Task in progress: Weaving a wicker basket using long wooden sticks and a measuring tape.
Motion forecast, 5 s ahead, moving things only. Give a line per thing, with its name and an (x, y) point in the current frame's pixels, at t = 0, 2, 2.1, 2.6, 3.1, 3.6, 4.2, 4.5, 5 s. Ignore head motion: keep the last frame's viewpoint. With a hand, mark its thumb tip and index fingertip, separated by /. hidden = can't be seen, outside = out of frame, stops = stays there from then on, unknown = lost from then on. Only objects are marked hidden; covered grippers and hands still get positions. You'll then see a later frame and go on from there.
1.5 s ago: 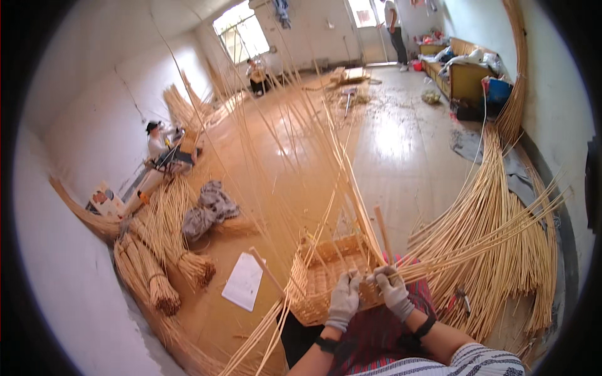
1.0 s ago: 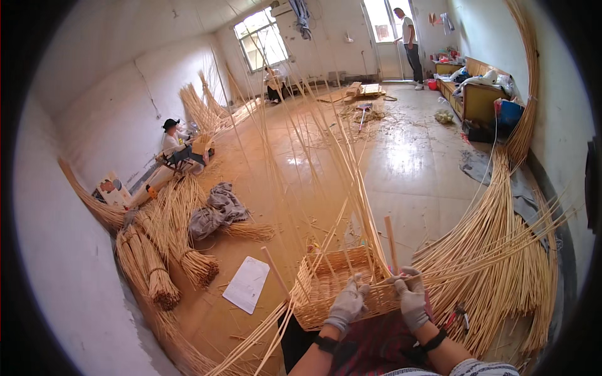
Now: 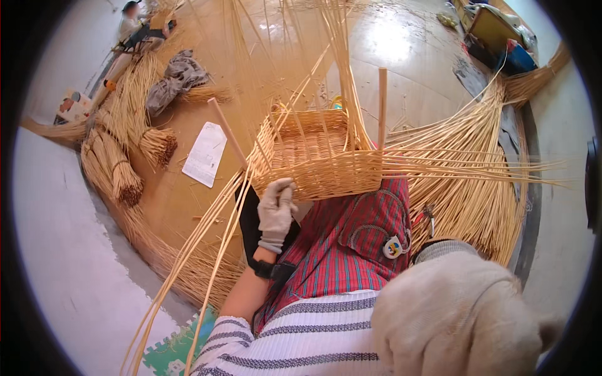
left hand: (291, 187)/(290, 178) (283, 189)/(267, 167) (285, 186)/(271, 164) (291, 172)/(284, 171) (284, 161)/(283, 176) (292, 158)/(282, 168) (322, 151)/(320, 160) (322, 149)/(321, 158) (325, 134)/(317, 139)
right hand: (503, 369)/outside (326, 158)/(307, 172) (324, 161)/(306, 174) (328, 168)/(327, 166) (271, 116)/(257, 81) (345, 155)/(337, 155) (326, 114)/(321, 85) (349, 134)/(340, 93) (399, 149)/(396, 141)

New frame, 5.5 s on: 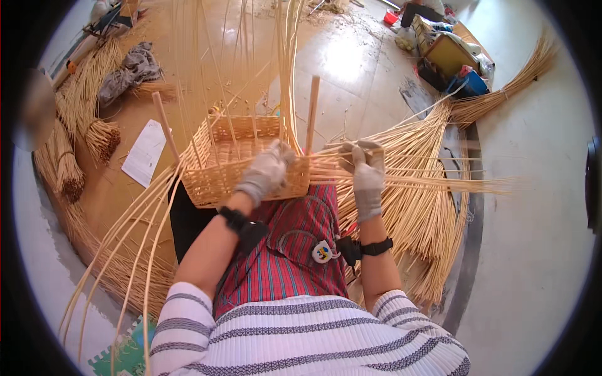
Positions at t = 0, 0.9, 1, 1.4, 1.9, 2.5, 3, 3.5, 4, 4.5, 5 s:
left hand: (280, 146)/(277, 141) (292, 147)/(290, 151) (284, 146)/(280, 138) (289, 173)/(302, 138) (230, 143)/(243, 146) (289, 174)/(293, 160) (170, 194)/(167, 191) (167, 204)/(161, 197) (177, 162)/(179, 143) (210, 175)/(196, 157) (209, 170)/(195, 159)
right hand: (353, 145)/(357, 140) (355, 87)/(372, 70) (378, 118)/(387, 111) (387, 137)/(383, 122) (295, 162)/(301, 149) (300, 143)/(311, 139) (210, 225)/(207, 221) (178, 270)/(167, 254) (233, 198)/(237, 206) (266, 161)/(262, 155) (186, 112)/(181, 104)

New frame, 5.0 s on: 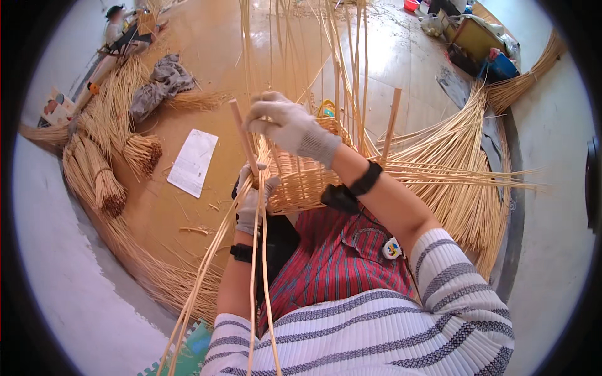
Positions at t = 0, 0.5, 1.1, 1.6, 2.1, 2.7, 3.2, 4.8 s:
left hand: (279, 179)/(262, 168) (273, 174)/(260, 166) (309, 163)/(304, 172) (318, 159)/(311, 147) (336, 159)/(333, 164) (255, 197)/(243, 193) (262, 213)/(260, 207) (322, 154)/(316, 157)
right hand: (257, 122)/(249, 114) (273, 118)/(286, 68) (339, 152)/(345, 128) (386, 174)/(381, 172) (395, 170)/(393, 161) (452, 325)/(446, 304) (268, 268)/(239, 270) (325, 123)/(322, 81)

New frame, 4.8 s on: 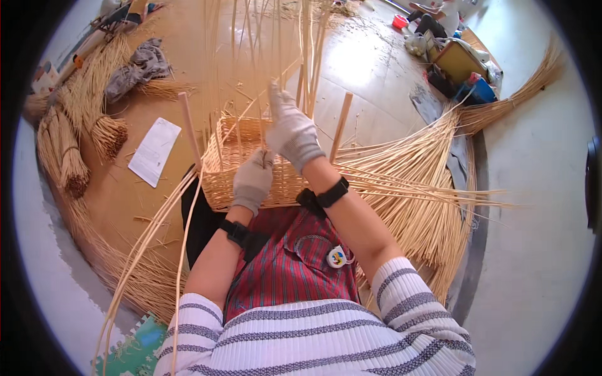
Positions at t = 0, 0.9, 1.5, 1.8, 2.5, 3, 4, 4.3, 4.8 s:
partly woven wicker basket: (262, 164) (267, 164) (273, 159) (273, 159) (247, 164) (257, 162) (267, 168) stops
left hand: (271, 154)/(266, 157) (309, 155)/(304, 164) (195, 181)/(193, 181) (191, 182)/(183, 175) (221, 180)/(216, 169) (221, 167)/(216, 155) (255, 157)/(251, 169) (251, 156)/(247, 143) (295, 155)/(290, 153)
right hand: (276, 123)/(280, 80) (353, 117)/(375, 94) (295, 188)/(295, 181) (190, 231)/(189, 219) (288, 164)/(284, 163) (229, 117)/(232, 88) (268, 117)/(264, 92) (333, 175)/(326, 170) (346, 158)/(352, 141)

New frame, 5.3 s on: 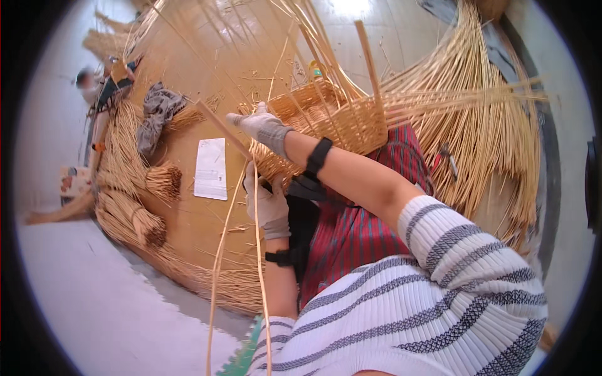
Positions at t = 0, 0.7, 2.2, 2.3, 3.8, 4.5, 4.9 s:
partly woven wicker basket: (316, 130) (318, 135) (302, 135) (302, 134) (306, 134) (310, 133) (311, 131)
left hand: (277, 177)/(257, 166) (274, 175)/(253, 167) (297, 143)/(279, 121) (304, 137)/(283, 114) (374, 117)/(359, 83) (338, 65)/(328, 50) (333, 141)/(330, 132)
right hand: (229, 115)/(262, 102) (282, 109)/(273, 117) (352, 121)/(349, 119) (360, 116)/(357, 112) (415, 54)/(409, 42) (359, 99)/(369, 95) (364, 89)/(372, 82)

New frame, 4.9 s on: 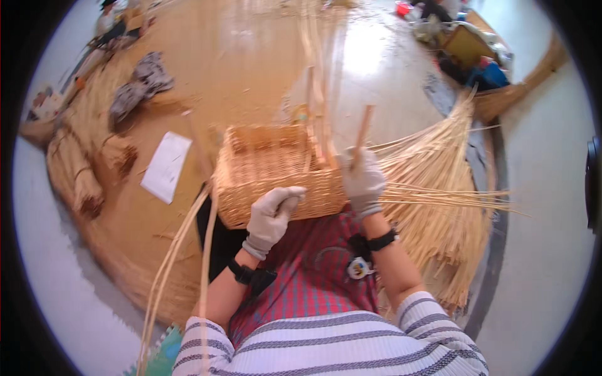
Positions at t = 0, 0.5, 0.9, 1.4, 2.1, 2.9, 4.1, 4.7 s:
left hand: (297, 199)/(298, 188) (215, 216)/(211, 211) (221, 204)/(227, 188) (232, 194)/(224, 188) (232, 189)/(223, 188) (264, 175)/(257, 165) (306, 174)/(302, 174) (231, 191)/(217, 179)
right hand: (344, 158)/(354, 154) (208, 270)/(200, 253) (228, 276)/(238, 268) (306, 172)/(304, 169) (277, 217)/(280, 194) (303, 203)/(306, 188) (356, 196)/(355, 183) (293, 162)/(297, 156)

